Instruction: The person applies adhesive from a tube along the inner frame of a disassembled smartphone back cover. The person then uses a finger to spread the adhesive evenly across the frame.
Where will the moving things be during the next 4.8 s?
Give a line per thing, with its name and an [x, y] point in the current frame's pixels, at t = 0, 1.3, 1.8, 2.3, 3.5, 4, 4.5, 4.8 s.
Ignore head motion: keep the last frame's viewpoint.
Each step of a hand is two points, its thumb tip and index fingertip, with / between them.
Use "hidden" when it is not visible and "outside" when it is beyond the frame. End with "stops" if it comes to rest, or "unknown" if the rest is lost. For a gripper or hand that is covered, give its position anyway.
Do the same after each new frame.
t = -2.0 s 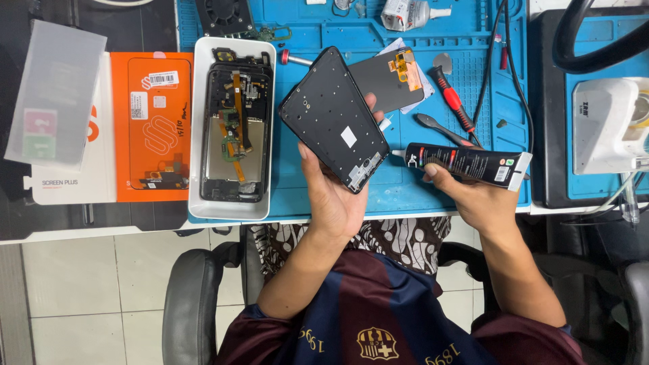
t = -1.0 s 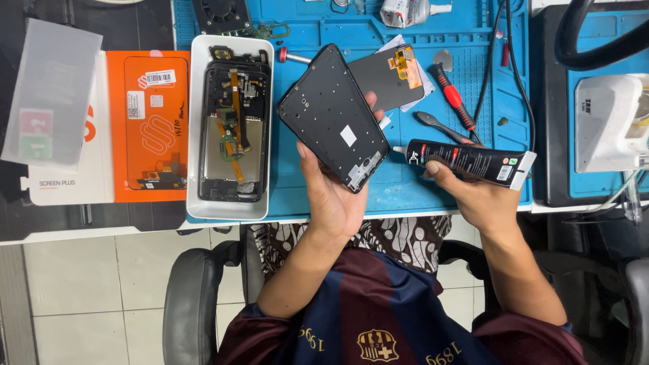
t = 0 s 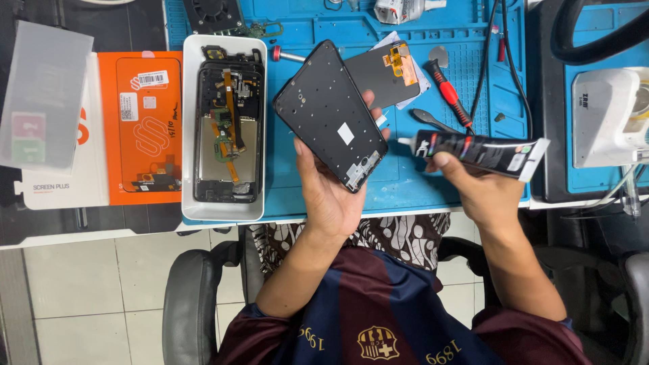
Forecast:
black smartphone frame: [331, 116] [388, 114] [396, 117] stops
black adhesive tube: [477, 153] [475, 207] [469, 209] stops
left hand: [291, 139]/[337, 90] [351, 126]/[400, 130] [363, 132]/[405, 137] [367, 131]/[404, 136] [368, 134]/[404, 141] stops
right hand: [440, 155]/[445, 146] [426, 212]/[437, 189] [418, 206]/[431, 184] stops

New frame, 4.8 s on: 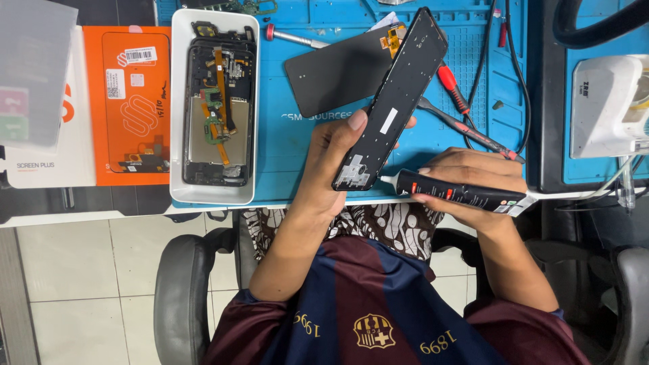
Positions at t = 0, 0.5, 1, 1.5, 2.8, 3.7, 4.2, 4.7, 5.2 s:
black smartphone frame: [390, 100] [391, 101] [392, 102] [393, 105] [393, 107] [394, 110] [394, 113] stops
black adhesive tube: [461, 194] [465, 192] [466, 192] [468, 192] [472, 186] [478, 181] [477, 184] [483, 181] [482, 180]
left hand: [359, 117]/[397, 128] [360, 117]/[398, 128] [361, 119]/[401, 123] [362, 121]/[402, 125] [364, 125]/[402, 126] [365, 126]/[403, 127] [365, 128]/[403, 129] stops
right hand: [412, 190]/[427, 170] [415, 188]/[431, 172] [417, 189]/[432, 170] [420, 187]/[435, 171] [423, 180]/[437, 161] [426, 173]/[444, 158] [426, 176]/[445, 158] [431, 176]/[448, 156] [431, 171]/[447, 154]

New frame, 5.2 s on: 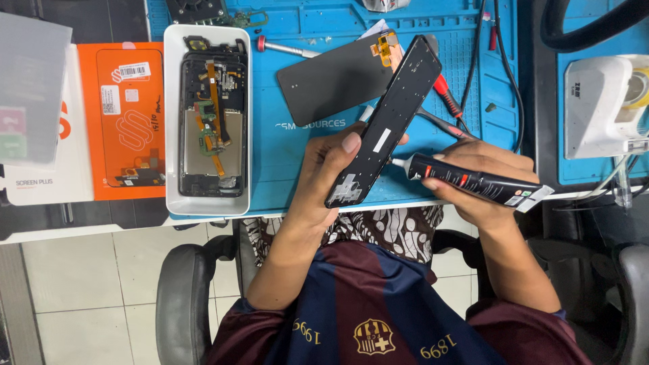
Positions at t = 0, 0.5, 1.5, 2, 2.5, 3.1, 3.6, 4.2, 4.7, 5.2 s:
black smartphone frame: [383, 123] [386, 122] [388, 127] [392, 129] [390, 130] [392, 131] stops
black adhesive tube: [475, 182] [497, 171] [487, 177] [493, 175] [496, 173] [496, 174] [497, 174] [501, 172] [502, 170] [506, 169]
left hand: [353, 140]/[394, 138] [354, 140]/[395, 140] [360, 142]/[397, 143] [364, 143]/[401, 146] [362, 143]/[399, 148] [364, 145]/[398, 150] [368, 146]/[400, 157] [367, 151]/[401, 155] stops
right hand: [424, 175]/[439, 157] [442, 166]/[460, 145] [432, 174]/[448, 157] [438, 171]/[453, 155] [439, 167]/[456, 150] [440, 167]/[460, 153] [444, 166]/[463, 150] [446, 164]/[464, 150] [449, 162]/[467, 147] [453, 159]/[470, 145]

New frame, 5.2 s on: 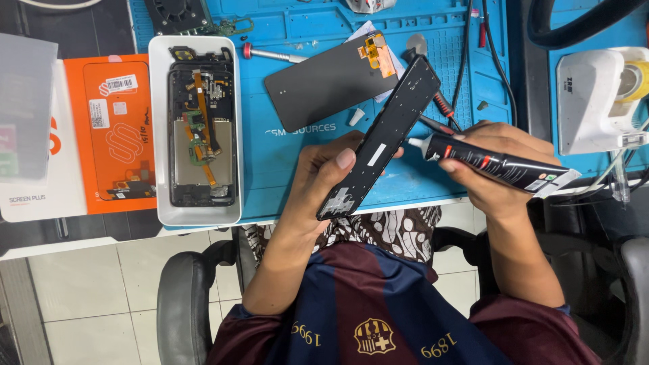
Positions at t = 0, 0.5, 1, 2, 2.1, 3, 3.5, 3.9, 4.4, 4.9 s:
black smartphone frame: [378, 138] [379, 138] [381, 137] [379, 139] [379, 141] [357, 150] stops
black adhesive tube: [496, 165] [496, 165] [498, 162] [504, 156] [505, 159] [502, 177] [485, 184] stops
left hand: [352, 155]/[391, 156] [353, 153]/[391, 155] [354, 153]/[391, 153] [349, 158]/[388, 156] [353, 157]/[389, 162] [320, 150]/[371, 166] [324, 159]/[370, 161] stops
right hand: [442, 158]/[458, 143] [443, 155]/[460, 141] [444, 155]/[463, 140] [447, 150]/[468, 132] [449, 151]/[467, 133] [460, 174]/[472, 159] [441, 177]/[462, 168] stops

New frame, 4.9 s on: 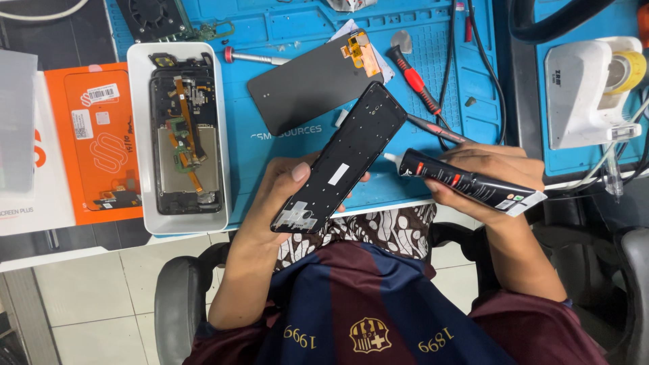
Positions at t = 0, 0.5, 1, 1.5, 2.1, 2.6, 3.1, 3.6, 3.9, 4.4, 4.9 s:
black adhesive tube: [467, 181] [470, 180] [475, 177] [476, 178] [480, 171] [484, 168] [487, 166] [489, 164] [488, 164] [494, 161] [571, 139]
left hand: [303, 165]/[354, 160] [302, 166]/[354, 161] [302, 166]/[353, 161] [301, 167]/[353, 162] [299, 169]/[352, 165] [299, 170]/[351, 166] [300, 170]/[351, 169] [301, 171]/[353, 165] [300, 170]/[352, 166] [298, 171]/[353, 166] [293, 173]/[320, 109]
right hand: [428, 177]/[447, 169] [430, 175]/[452, 166] [434, 173]/[453, 166] [436, 173]/[456, 167] [439, 169]/[458, 162] [443, 164]/[461, 159] [446, 163]/[462, 156] [446, 161]/[462, 155] [446, 161]/[463, 151] [449, 157]/[462, 146] [560, 150]/[537, 131]

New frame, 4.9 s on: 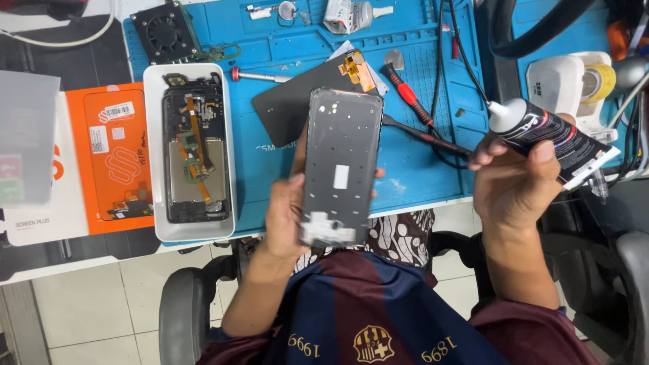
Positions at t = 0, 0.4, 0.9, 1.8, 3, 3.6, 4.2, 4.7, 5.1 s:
black smartphone frame: [341, 167] [365, 177] [370, 174] stops
black adhesive tube: [553, 140] [493, 176] [454, 175] [443, 170] [444, 169] [450, 168] stops
left hand: [299, 175]/[322, 118] [327, 189]/[364, 149] [345, 192]/[357, 134] [345, 194]/[357, 142] [344, 195]/[353, 141] [345, 194]/[363, 141] stops
right hand: [543, 150]/[522, 134] [487, 184]/[493, 152] [439, 185]/[426, 161] [425, 171]/[439, 152] [427, 171]/[436, 156] [434, 166]/[446, 152] [434, 169]/[447, 158] [435, 166]/[447, 150] [438, 164]/[448, 153]

